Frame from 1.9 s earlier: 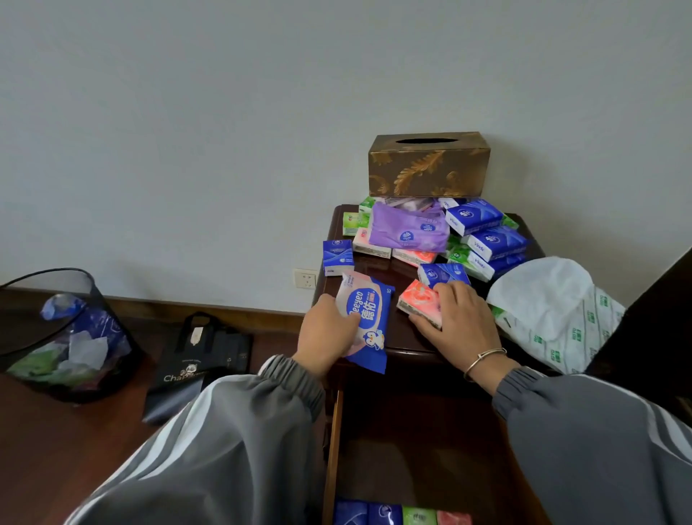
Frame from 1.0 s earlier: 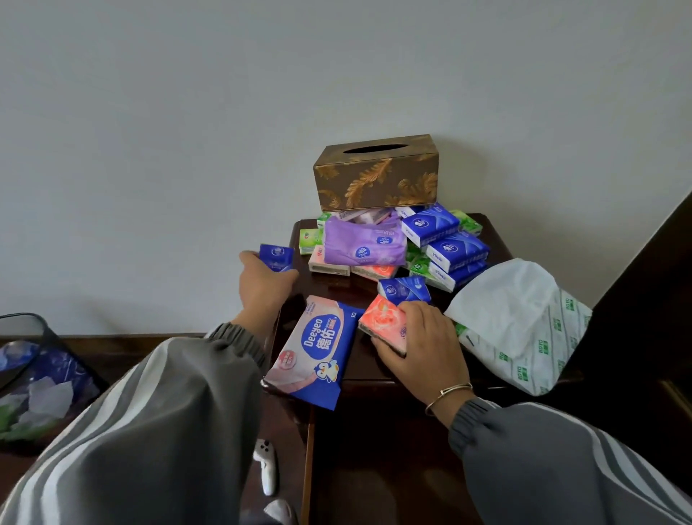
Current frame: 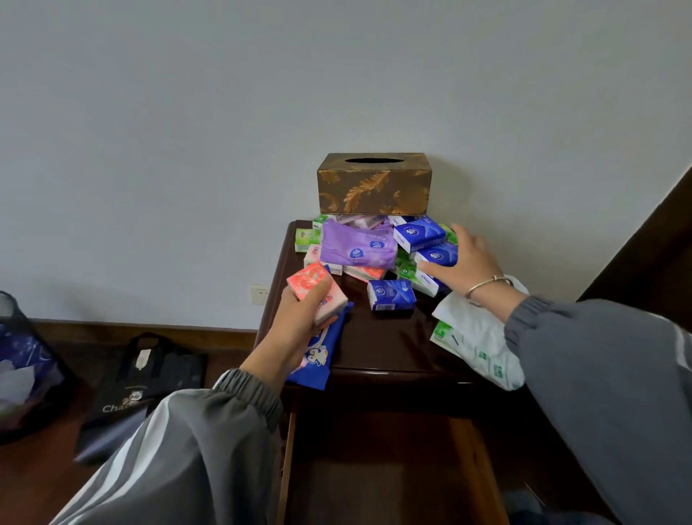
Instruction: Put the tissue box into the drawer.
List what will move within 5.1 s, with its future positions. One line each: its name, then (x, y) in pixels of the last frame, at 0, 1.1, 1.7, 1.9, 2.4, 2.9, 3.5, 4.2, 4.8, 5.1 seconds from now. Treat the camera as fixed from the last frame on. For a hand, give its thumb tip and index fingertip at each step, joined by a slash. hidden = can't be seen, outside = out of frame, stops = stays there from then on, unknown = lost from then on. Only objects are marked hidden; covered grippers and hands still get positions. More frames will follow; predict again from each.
pink pocket tissue pack: (317, 290) (322, 296) (319, 459) (316, 511) (324, 495) (329, 495) (330, 496) (334, 493) (353, 505) outside
blue pocket tissue pack: hidden hidden (339, 430) (329, 478) (335, 465) (341, 465) (343, 465) (348, 463) (372, 479) (385, 501)
stack of two blue tissue packs: (437, 265) (444, 277) (465, 512) outside outside outside outside outside outside outside
left hand: (329, 277)/(330, 279) (335, 282)/(320, 282) (331, 437)/(330, 412) (329, 492)/(330, 479) (336, 481)/(329, 474) (342, 481)/(334, 476) (343, 479)/(334, 474) (347, 479)/(338, 473) (369, 496)/(353, 479) outside/(386, 514)
right hand: (419, 265)/(449, 229) (432, 288)/(447, 253) outside/(454, 464) outside/(438, 488) outside/(434, 503) outside/(444, 517) (444, 522)/(445, 515) outside (426, 519)/(423, 485) (392, 518)/(380, 486)

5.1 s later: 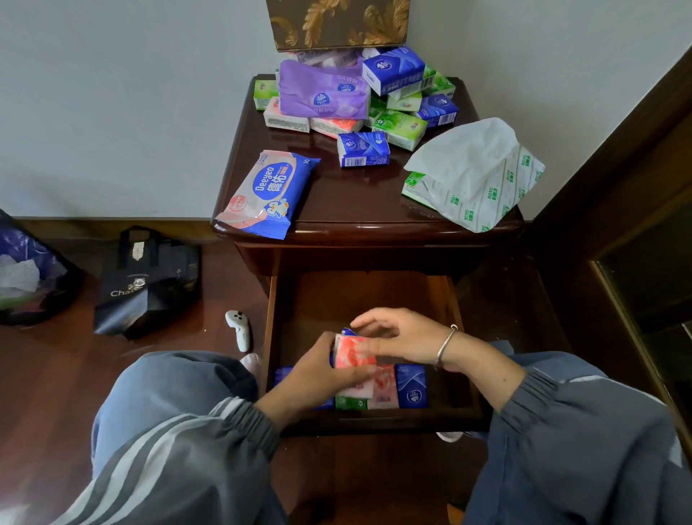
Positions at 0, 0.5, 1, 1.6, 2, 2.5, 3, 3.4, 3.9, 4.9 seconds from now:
pink pocket tissue pack: (355, 364) (442, 349) (439, 361) (438, 368) (442, 387) (441, 377) stops
blue pocket tissue pack: (349, 332) (428, 335) (428, 338) (420, 357) hidden hidden hidden hidden hidden hidden
blue pocket tissue pack: (394, 70) (394, 70) (394, 70) (394, 70) (394, 70) (394, 70) (394, 70) (399, 66) (375, 106) (329, 170)
blue pocket tissue pack: (363, 148) (363, 148) (363, 148) (363, 148) (363, 148) (363, 148) (363, 148) (363, 148) (363, 148) (346, 175)
left hand: (372, 370)/(354, 346) (371, 393)/(357, 354) (349, 402)/(340, 369) (349, 403)/(338, 376) (350, 403)/(338, 376) (325, 299)/(333, 286) (289, 197)/(279, 178) (405, 75)/(377, 45) (387, 118)/(378, 77) (354, 177)/(324, 153)
right hand: (354, 344)/(348, 324) (435, 347)/(432, 328) (430, 351)/(438, 345) (442, 355)/(428, 344) (440, 379)/(431, 367) (453, 255)/(442, 240) (432, 179)/(444, 159) (440, 182)/(448, 158) (441, 184)/(448, 162) (452, 176)/(456, 153)

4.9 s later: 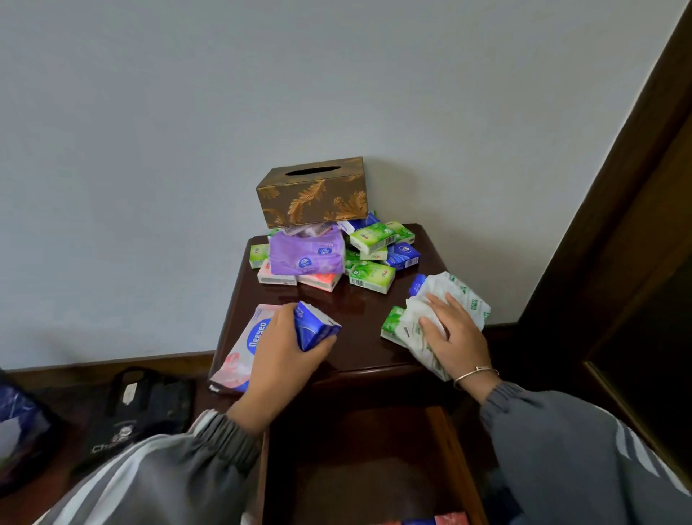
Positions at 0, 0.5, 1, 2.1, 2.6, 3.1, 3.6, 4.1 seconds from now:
white and green soft tissue bag: (441, 319) (439, 308) (462, 292) (305, 325) stops
blue pocket tissue pack: (314, 325) (288, 336) (274, 331) (303, 326) (294, 329) (293, 330) (291, 326) (209, 368)
blue pocket tissue pack: (328, 332) (302, 342) (286, 355) (310, 351) (304, 353) (304, 354) (307, 349) (243, 377)
green pocket tissue pack: (395, 325) (395, 325) (395, 325) (401, 326) (366, 271) (371, 282) (367, 284) (385, 289)
green pocket tissue pack: (372, 276) (372, 276) (372, 276) (372, 276) (372, 276) (378, 299) hidden hidden
left hand: (334, 334)/(307, 316) (310, 343)/(284, 331) (292, 330)/(269, 321) (320, 328)/(293, 312) (311, 328)/(290, 315) (310, 328)/(290, 314) (315, 327)/(291, 317) (241, 361)/(218, 344)
right hand: (421, 318)/(422, 297) (392, 368)/(420, 302) (482, 322)/(463, 293) (402, 341)/(410, 308) (365, 291)/(377, 263) (367, 297)/(384, 273) (367, 310)/(387, 271) (376, 312)/(401, 283)

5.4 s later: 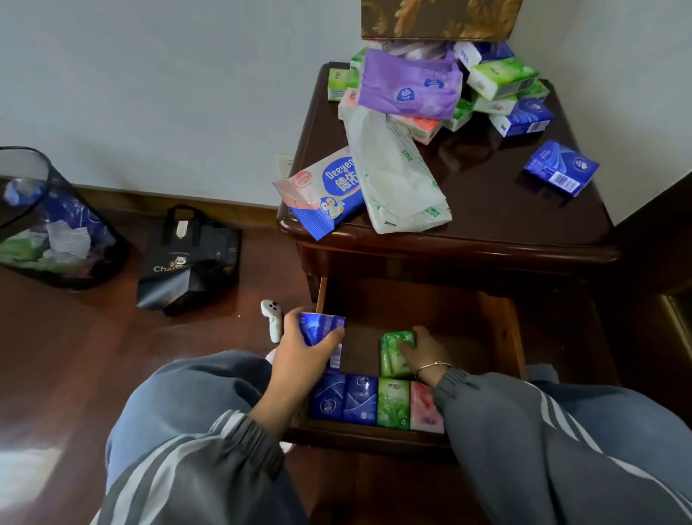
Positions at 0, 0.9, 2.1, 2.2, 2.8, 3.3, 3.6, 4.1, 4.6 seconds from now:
blue pocket tissue pack: (321, 330) (354, 354) stops
blue pocket tissue pack: (561, 168) (561, 168) (561, 168) (561, 168) (554, 171) (565, 173) (567, 172) (564, 142) (475, 151)
blue pocket tissue pack: (522, 117) (522, 117) (522, 117) (522, 117) (522, 117) (543, 120) (557, 114) (537, 161) (462, 172)
green pocket tissue pack: (495, 103) (495, 103) (495, 103) (495, 103) (495, 103) (495, 103) (495, 103) (495, 103) (535, 123)
left hand: (339, 327)/(311, 312) (350, 339)/(347, 321) (419, 310)/(432, 295) (433, 270)/(448, 258) (515, 114)/(539, 73) (539, 132)/(540, 92) (562, 127)/(557, 84) (556, 135)/(529, 147) (487, 143)/(494, 136)
right hand: (399, 339)/(414, 327) (393, 341)/(404, 337) (505, 291)/(501, 283) (574, 226)/(581, 208) (550, 188)/(570, 164) (557, 187)/(585, 168) (558, 184)/(593, 166) (579, 142)/(579, 136) (513, 138)/(535, 106)

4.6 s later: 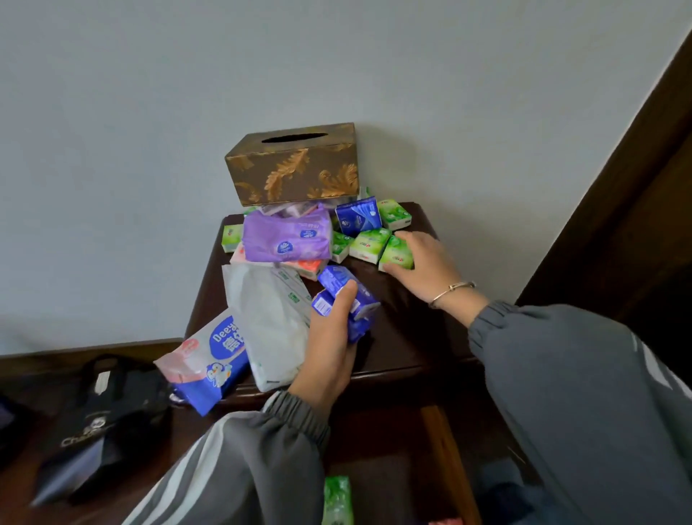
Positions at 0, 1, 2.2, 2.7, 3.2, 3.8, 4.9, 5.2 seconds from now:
blue pocket tissue pack: (347, 290) (346, 287) (352, 288) (392, 377) outside (261, 503) (296, 502) (306, 447)
blue pocket tissue pack: (337, 314) (339, 313) (341, 312) (349, 396) outside (242, 513) (288, 523) (287, 467)
green pocket tissue pack: (370, 245) (367, 245) (404, 273) (516, 363) (391, 499) (364, 493) (356, 509) (353, 514)
green pocket tissue pack: (397, 252) (403, 291) (401, 295) (497, 386) outside hidden hidden hidden
left hand: (354, 284)/(358, 278) (349, 280)/(355, 274) (355, 282)/(359, 281) (417, 412)/(389, 338) outside/(255, 523) (276, 513)/(250, 485) outside/(276, 470) outside/(212, 496)
right hand: (384, 265)/(397, 235) (360, 266)/(365, 239) (400, 298)/(397, 256) (464, 378)/(494, 315) outside/(383, 452) outside/(354, 455) outside/(283, 485) (293, 462)/(296, 430)

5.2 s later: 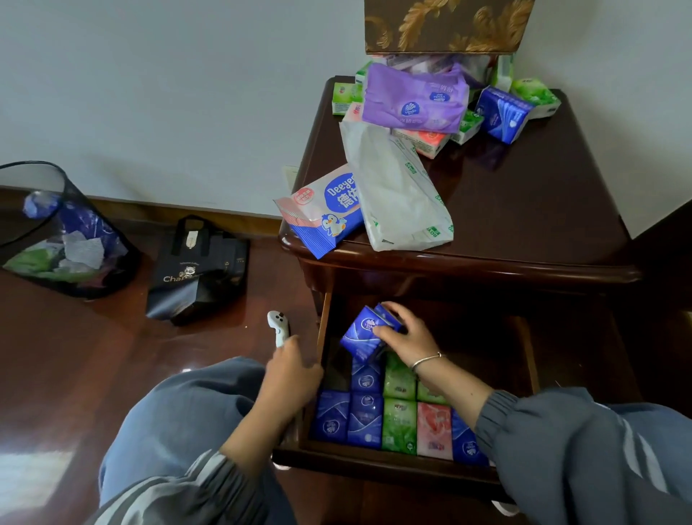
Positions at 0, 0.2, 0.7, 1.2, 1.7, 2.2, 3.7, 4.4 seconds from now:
blue pocket tissue pack: (387, 320) (373, 308) hidden hidden hidden hidden hidden hidden
blue pocket tissue pack: (365, 333) (355, 321) (347, 323) (348, 330) (350, 327) (348, 327) (341, 367) (341, 367)
left hand: (316, 362)/(300, 337) (328, 390)/(323, 374) (340, 390)/(321, 363) (345, 391)/(319, 358) (345, 391)/(319, 364) (344, 390)/(316, 360) (340, 385)/(321, 371) (337, 388)/(320, 376)
right hand: (374, 330)/(378, 306) (360, 315)/(363, 301) (349, 312)/(353, 301) (347, 318)/(357, 310) (345, 365)/(368, 344) (344, 330)/(360, 303) (452, 356)/(460, 340) (453, 375)/(452, 356)

